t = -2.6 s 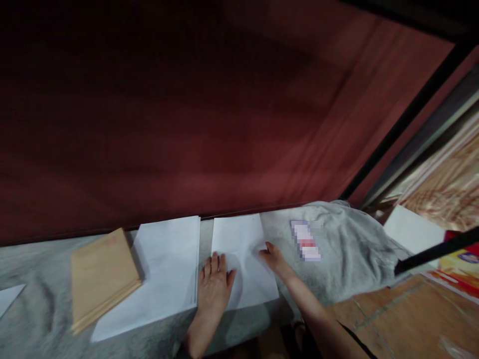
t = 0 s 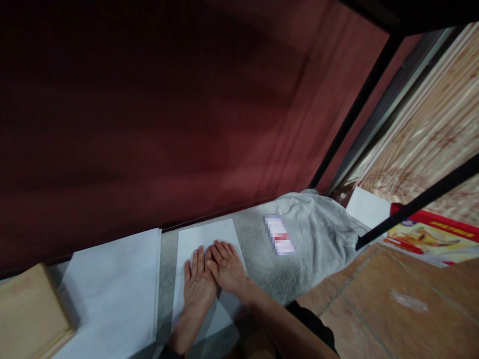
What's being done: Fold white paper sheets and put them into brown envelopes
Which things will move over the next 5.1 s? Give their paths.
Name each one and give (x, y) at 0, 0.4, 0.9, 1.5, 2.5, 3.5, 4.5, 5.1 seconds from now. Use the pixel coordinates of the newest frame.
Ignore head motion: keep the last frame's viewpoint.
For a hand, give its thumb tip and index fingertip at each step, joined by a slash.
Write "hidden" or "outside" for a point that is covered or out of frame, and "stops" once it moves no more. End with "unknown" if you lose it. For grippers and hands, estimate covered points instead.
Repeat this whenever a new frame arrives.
left hand: (207, 271)/(210, 252) (202, 265)/(190, 253) (207, 270)/(208, 251) (199, 276)/(189, 261) (223, 302)/(218, 279) (207, 283)/(201, 264) (179, 274)/(176, 264) (187, 270)/(184, 259)
right hand: (209, 262)/(210, 248) (223, 252)/(228, 236) (213, 261)/(213, 247) (232, 254)/(234, 239) (220, 273)/(216, 258) (218, 284)/(215, 263) (244, 248)/(239, 241) (217, 268)/(220, 248)

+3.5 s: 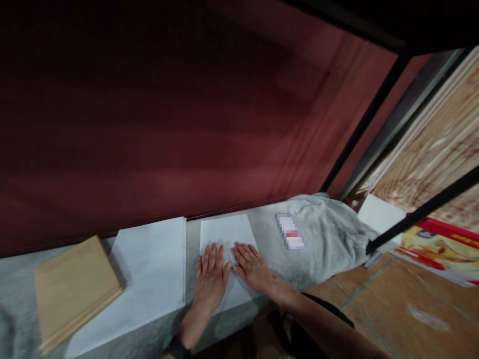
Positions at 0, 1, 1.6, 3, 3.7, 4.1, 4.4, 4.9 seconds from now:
left hand: (226, 264)/(221, 248) (201, 255)/(198, 247) (209, 252)/(206, 244) (228, 236)/(225, 226) (231, 264)/(234, 248) (230, 263)/(223, 247) (231, 264)/(225, 247) (246, 279)/(244, 260)
right hand: (235, 267)/(232, 249) (257, 239)/(252, 233) (234, 254)/(236, 237) (234, 253)/(236, 237) (234, 251)/(235, 236) (238, 248)/(243, 232) (241, 247)/(243, 232) (239, 251)/(238, 236)

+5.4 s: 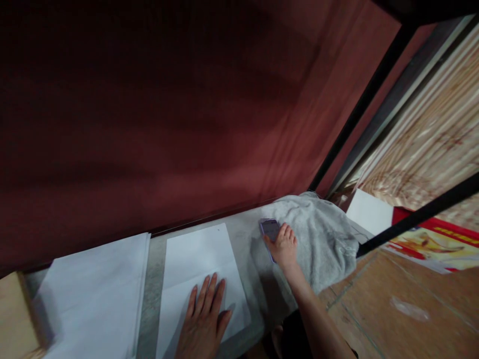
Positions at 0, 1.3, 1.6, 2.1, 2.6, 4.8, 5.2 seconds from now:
white paper sheet with a center crease: (199, 282) (200, 285) (204, 281) (207, 281) (209, 282) (201, 279) (190, 240)
left hand: (227, 311)/(226, 284) (201, 284)/(203, 264) (204, 289)/(208, 272) (205, 299)/(212, 282) (205, 303)/(218, 283) (178, 277)/(176, 274) (152, 262)/(145, 260)
right hand: (267, 235)/(284, 223) (211, 283)/(209, 261) (217, 280)/(213, 261) (226, 269)/(230, 250) (232, 263)/(236, 262) (229, 254)/(232, 256) (231, 234)/(233, 237)

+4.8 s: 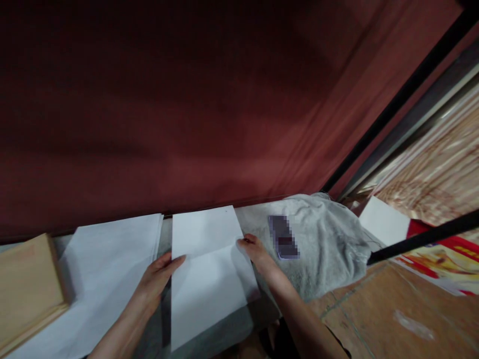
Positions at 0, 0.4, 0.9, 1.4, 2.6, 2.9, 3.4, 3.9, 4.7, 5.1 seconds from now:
white paper sheet with a center crease: (210, 262) (203, 223) (210, 242) (212, 272) (211, 262) stops
left hand: (189, 257)/(185, 254) (167, 239)/(160, 237) (179, 271)/(182, 270) unknown
right hand: (238, 243)/(240, 245) (244, 222)/(244, 226) (243, 247)/(239, 249) (244, 259)/(248, 266) (239, 246)/(240, 255) (241, 248)/(241, 249) (214, 263)/(214, 245) (228, 254)/(234, 236) (222, 263)/(224, 244) (231, 258)/(233, 240)

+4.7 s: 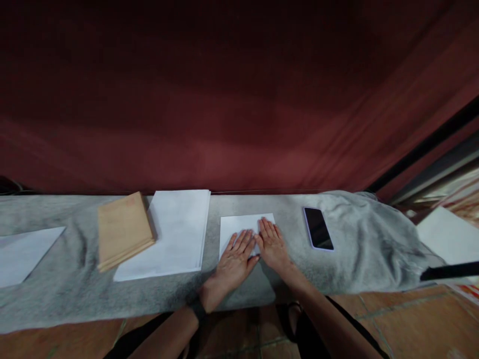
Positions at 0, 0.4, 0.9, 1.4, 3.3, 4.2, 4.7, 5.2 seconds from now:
left hand: (256, 259)/(257, 239) (257, 271)/(260, 250) (262, 288)/(266, 263) (258, 286)/(263, 261) (226, 231)/(219, 215) (254, 260)/(252, 238) (265, 287)/(265, 260) (266, 288)/(266, 263)
right hand: (258, 238)/(259, 223) (265, 235)/(268, 222) (248, 236)/(244, 226) (252, 234)/(251, 222) (270, 219)/(270, 221) (247, 235)/(244, 224) (243, 239)/(235, 233) (244, 237)/(238, 229)

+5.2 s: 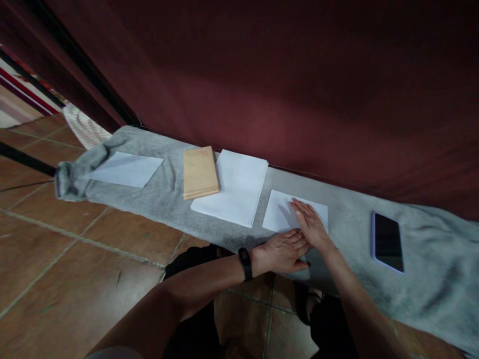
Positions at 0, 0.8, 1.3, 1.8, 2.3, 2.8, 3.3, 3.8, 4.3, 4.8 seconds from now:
left hand: (309, 267)/(313, 246) (297, 221)/(299, 209) (288, 210)/(284, 193) (288, 210)/(283, 195) (293, 214)/(295, 200) (294, 213)/(289, 196) (296, 216)/(292, 199) (304, 238)/(305, 217) (309, 267)/(313, 241) (305, 264)/(313, 256)
right hand: (297, 214)/(289, 204) (301, 221)/(298, 206) (306, 218)/(316, 206) (316, 217)/(324, 208) (300, 215)/(301, 202) (307, 215)/(316, 203) (315, 215)/(322, 204) (303, 213)/(300, 202) (298, 215)/(293, 203) (297, 222)/(290, 209)

